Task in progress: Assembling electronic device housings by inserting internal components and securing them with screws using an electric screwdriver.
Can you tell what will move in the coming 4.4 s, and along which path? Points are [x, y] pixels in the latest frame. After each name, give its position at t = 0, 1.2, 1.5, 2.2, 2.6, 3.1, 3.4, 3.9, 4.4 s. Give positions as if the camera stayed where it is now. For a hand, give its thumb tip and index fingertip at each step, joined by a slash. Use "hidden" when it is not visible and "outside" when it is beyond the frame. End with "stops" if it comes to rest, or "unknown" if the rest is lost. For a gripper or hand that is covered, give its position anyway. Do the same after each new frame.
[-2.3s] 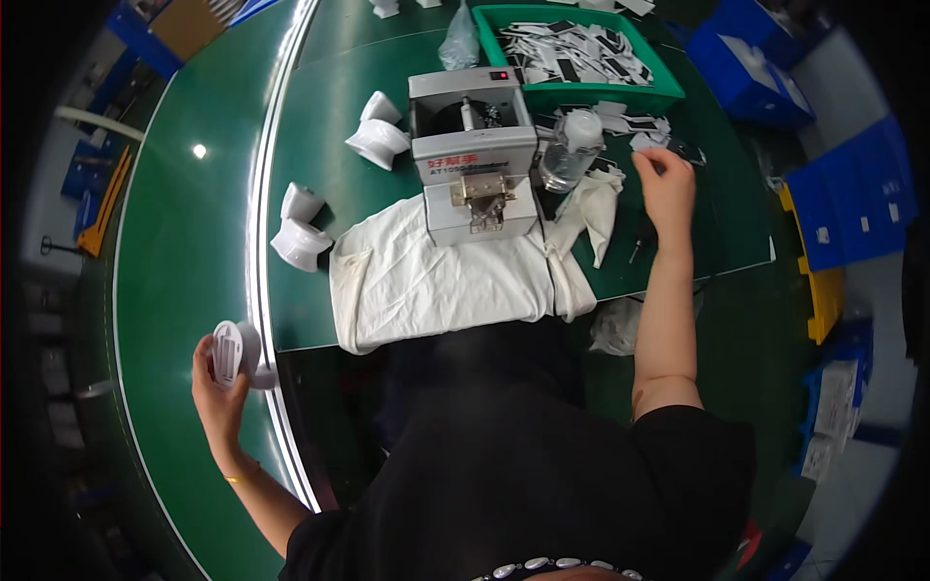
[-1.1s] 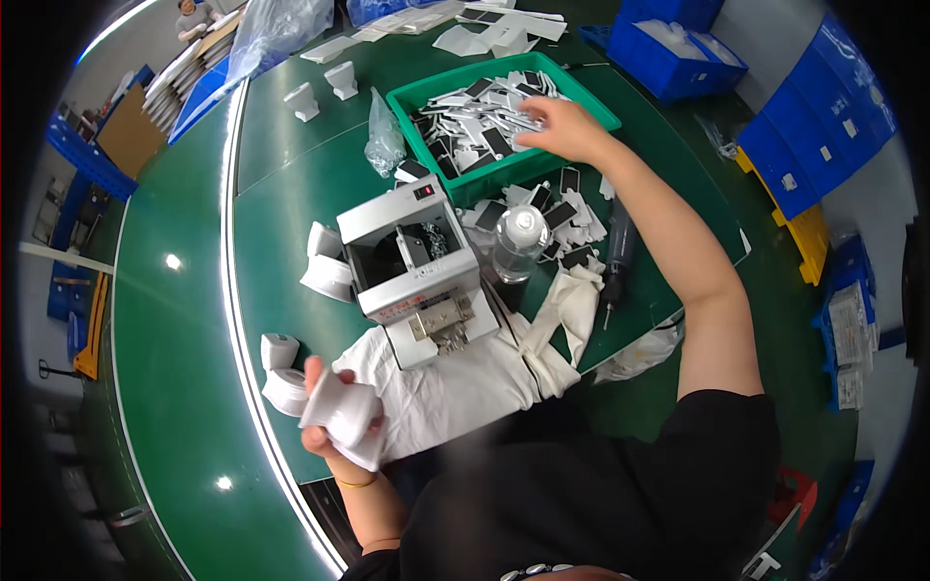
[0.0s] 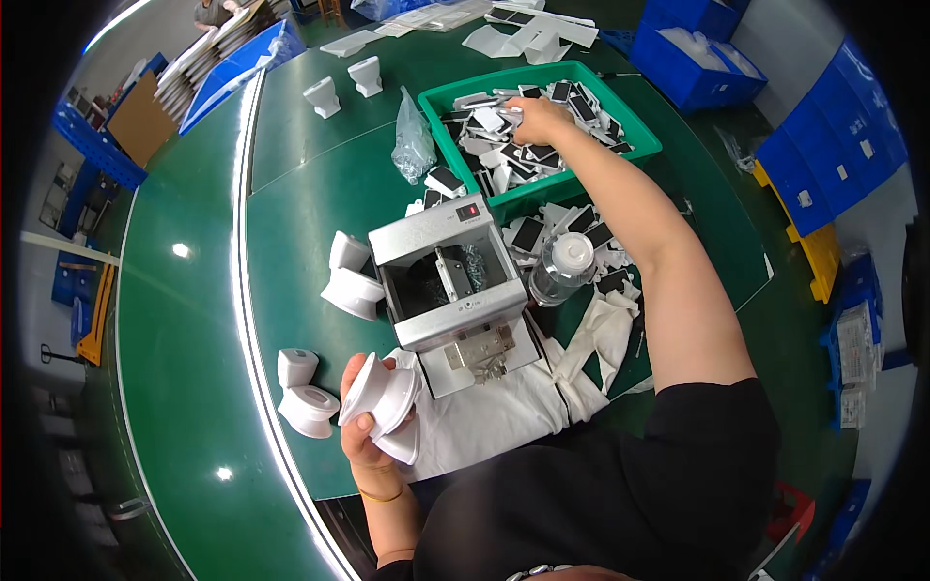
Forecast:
white plastic housing: [382, 404] [386, 398] [391, 403] [399, 396] [401, 393] [386, 384] [383, 386] [386, 397] [386, 401]
handful of black-and-white covers: hidden hidden hidden [498, 161] [504, 152] [571, 148] [558, 210] hidden hidden
left hand: [363, 421]/[359, 353] [373, 411]/[366, 345] [378, 416]/[367, 353] [389, 411]/[383, 350] [389, 402]/[385, 344] [370, 390]/[369, 336] [367, 393]/[365, 339] [369, 407]/[365, 351] [370, 412]/[367, 352]
right hand: [520, 142]/[511, 107] [553, 167]/[527, 122] [499, 188]/[459, 135] [512, 180]/[477, 152] [518, 168]/[493, 145] [572, 162]/[559, 147] [579, 223]/[550, 199] [499, 143]/[508, 89] [483, 159]/[478, 108]

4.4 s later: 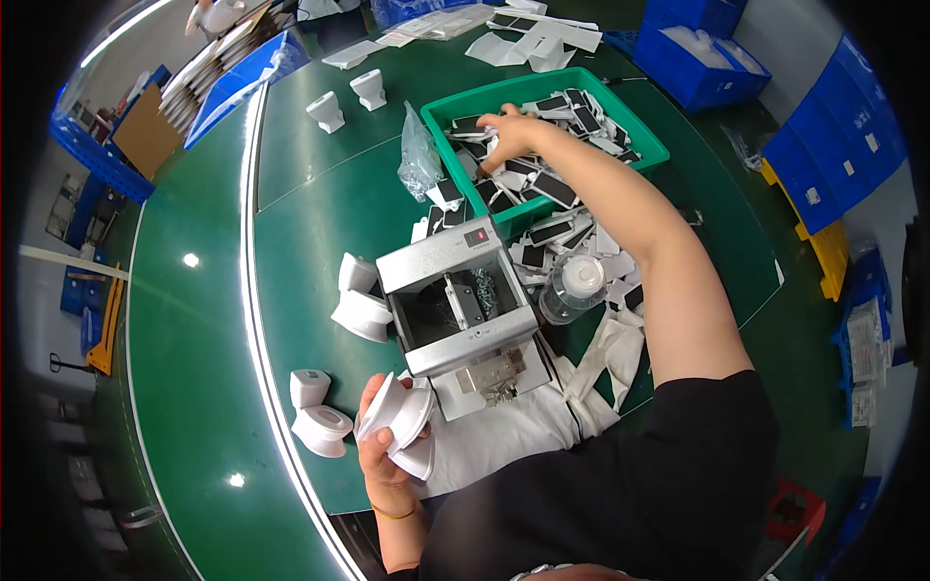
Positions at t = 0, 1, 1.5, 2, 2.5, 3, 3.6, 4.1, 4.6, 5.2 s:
white plastic housing: [398, 423] [393, 408] [400, 412] [440, 452] [479, 462] [496, 463] [500, 469] [505, 474] [516, 457] [523, 455]
dark electric screwdriver: [663, 306] [663, 306] [663, 306] [663, 306] [663, 306] [663, 306] [663, 306] [683, 294] [701, 281] [509, 436]
white battery cover: hidden hidden hidden [598, 226] [637, 295] [507, 485] [509, 492] [510, 479] [521, 461] [528, 462]
handful of black-and-white covers: [494, 141] [573, 227] [599, 220] hidden hidden hidden hidden hidden hidden hidden
left hand: [382, 435]/[378, 375] [382, 418]/[375, 361] [385, 443]/[376, 360] [464, 496]/[408, 403] [518, 491]/[448, 422] [529, 494]/[473, 428] [501, 483]/[467, 430] [543, 500]/[468, 439] [540, 481]/[494, 430] [537, 481]/[540, 449]
right hand: [489, 173]/[482, 120] [581, 244]/[561, 221] [608, 234]/[584, 209] [619, 240]/[602, 223] [652, 296]/[650, 258] [515, 476]/[495, 455] [512, 481]/[506, 409] [623, 314]/[640, 270] [706, 259]/[683, 238] [464, 441]/[474, 357]

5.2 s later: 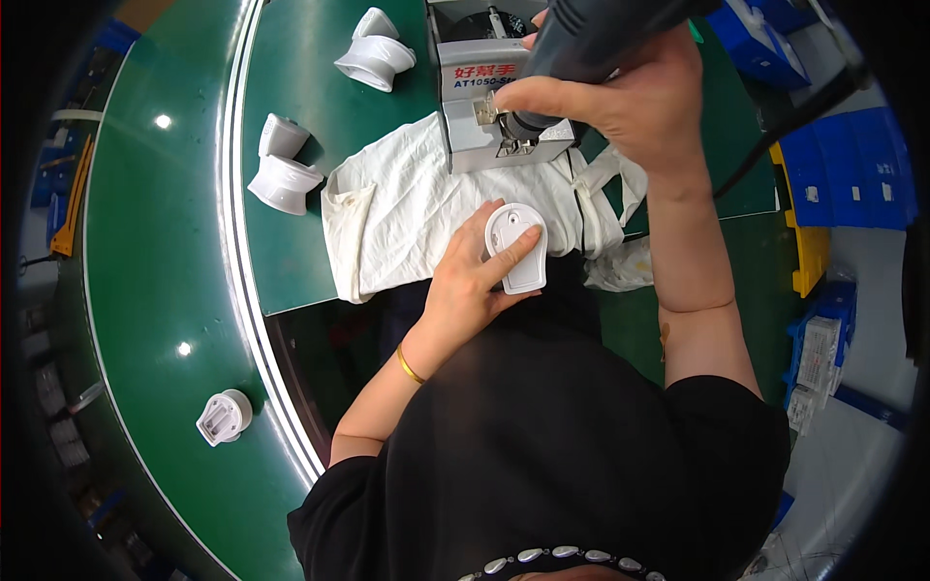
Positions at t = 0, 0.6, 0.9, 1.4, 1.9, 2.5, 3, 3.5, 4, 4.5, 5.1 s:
white plastic housing: [516, 247] [518, 242] [519, 242] [520, 240] [523, 238] [519, 235] [339, 170] [264, 27] outside stops
white plastic housing: [224, 417] [224, 417] [224, 417] [224, 417] [224, 417] [224, 417] [224, 417] [224, 417] [224, 417] [190, 374] [477, 233]
dark electric screwdriver: [596, 32] [694, 100] [668, 111] [646, 104] [622, 77] [744, 100] [709, 139] [706, 135] [700, 140] [710, 145] [761, 158]
left hand: [522, 291]/[541, 233] [526, 289]/[544, 228] [527, 288]/[543, 228] [528, 288]/[546, 226] [532, 286]/[545, 225] [522, 281]/[552, 244] [345, 194]/[300, 163] [281, 44]/[266, 50] [249, 99]/[220, 81] [198, 356]/[181, 333] [469, 267]/[423, 233]
right hand: [512, 81]/outside [592, 125]/[598, 24] [559, 150]/[579, 57] [547, 156]/[564, 84] [538, 146]/[552, 101] [705, 76]/[711, 50] [693, 114]/[694, 112] [694, 122]/[691, 120] [698, 115]/[699, 112] [690, 95]/[697, 87] [648, 112]/[657, 97]

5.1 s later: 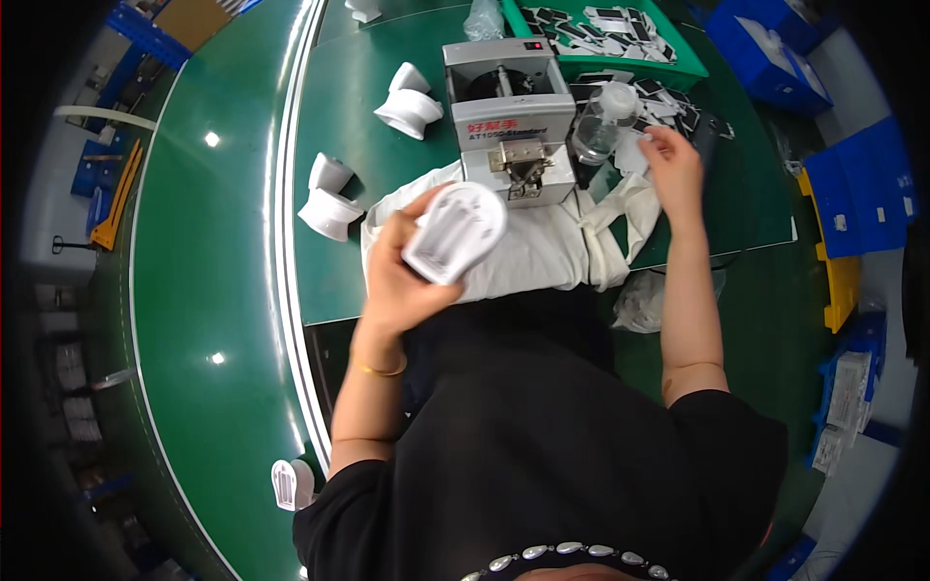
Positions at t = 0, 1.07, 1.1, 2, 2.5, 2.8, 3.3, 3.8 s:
white plastic housing: [453, 232] [524, 238] [525, 239] [535, 267] [529, 275] [526, 276] [535, 276] [538, 275]
dark electric screwdriver: [703, 145] [703, 145] [703, 145] [697, 162] [743, 165] [661, 96] [519, 94] [533, 73]
white battery cover: [639, 142] [524, 259] [525, 261] [538, 272] [533, 280] [532, 286] [540, 286] [542, 285]
left hand: [460, 270]/[424, 239] [512, 272]/[468, 236] [515, 269]/[474, 230] [545, 308]/[509, 214] [533, 321]/[553, 275] [540, 318]/[546, 258] [543, 318]/[557, 270] [544, 317]/[555, 267]
right hand: [638, 144]/[647, 130] [539, 239]/[542, 177] [539, 240]/[543, 177] [688, 141]/[720, 146] [755, 159]/[735, 125] [657, 123]/[671, 52] [490, 90]/[535, 1] [502, 70]/[521, 25]

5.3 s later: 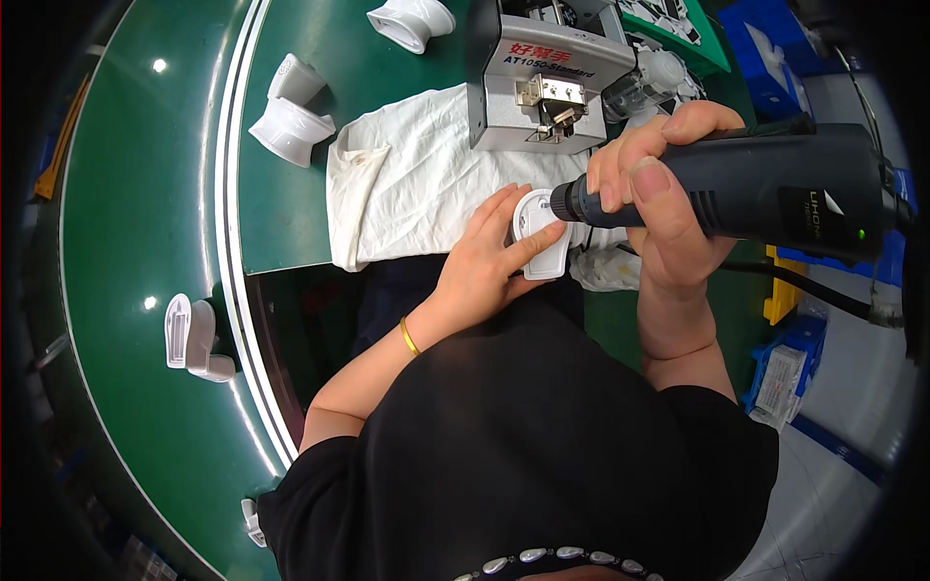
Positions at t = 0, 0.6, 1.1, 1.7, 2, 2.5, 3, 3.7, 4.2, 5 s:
white plastic housing: [541, 234] [540, 236] [538, 227] [344, 86] outside outside outside outside hidden hidden
white plastic housing: [193, 337] [193, 337] [193, 337] [193, 337] [193, 337] [193, 337] [161, 310] [202, 285] [504, 201] [519, 216]
dark electric screwdriver: [727, 186] [719, 205] [775, 183] [712, 163] [710, 160] [712, 163] [725, 170] stops
white battery cover: hidden hidden hidden hidden hidden hidden hidden [659, 114] [637, 183] [535, 239]
left hand: [537, 275]/[564, 228] [535, 277]/[563, 231] [528, 275]/[567, 248] [340, 122]/[299, 77] outside outside [174, 266]/[152, 222] [196, 208]/[149, 184] [532, 269]/[495, 131] [541, 272]/[520, 160]
right hand: [622, 174]/[658, 112] [606, 183]/[643, 123] [760, 129]/[763, 131] [712, 132]/[725, 139] [712, 138]/[725, 145] [721, 140]/[729, 146] [727, 134]/[740, 134] [648, 128]/[663, 114] [672, 174]/[680, 136] [551, 220]/[554, 178]

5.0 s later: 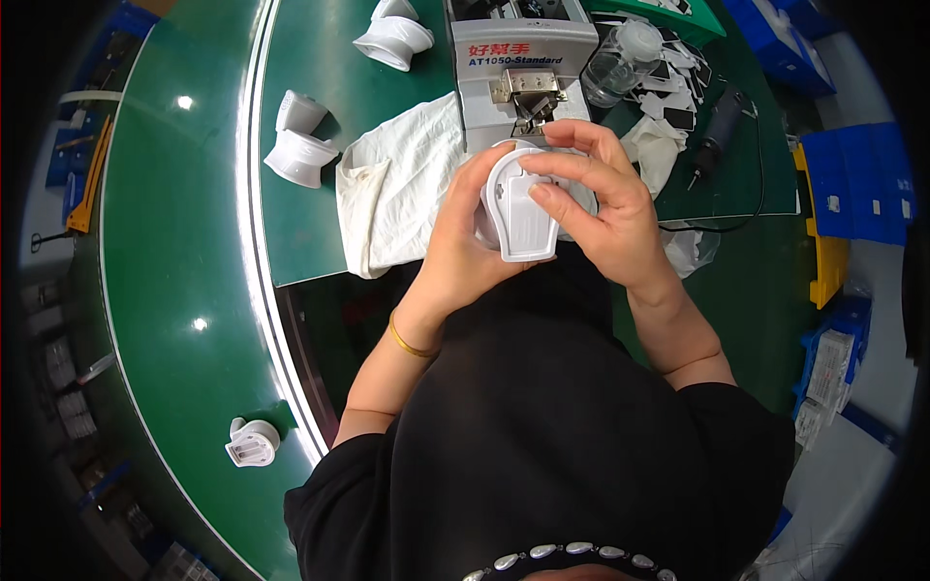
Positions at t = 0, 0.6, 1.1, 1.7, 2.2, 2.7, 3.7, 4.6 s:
white plastic housing: [519, 203] [533, 207] [546, 225] [534, 227] [542, 227] stops
dark electric screwdriver: [718, 131] [718, 131] [718, 134] [700, 40] [559, 13] [673, 47] [670, 109] [670, 138]
white battery cover: [526, 216] [537, 232] [549, 231] [538, 236] [547, 237] stops
left hand: [547, 255]/[505, 146] [540, 226]/[502, 145] [558, 277]/[517, 159] [543, 269]/[558, 201] [544, 265]/[558, 200] [545, 268]/[566, 211] [545, 268]/[561, 209] [540, 269]/[559, 210]
right hand: [540, 196]/[532, 153] [546, 209]/[559, 123] [708, 113]/[739, 121] [710, 47]/outside outside [619, 71]/outside [576, 115]/[593, 44] [533, 155]/[550, 95]

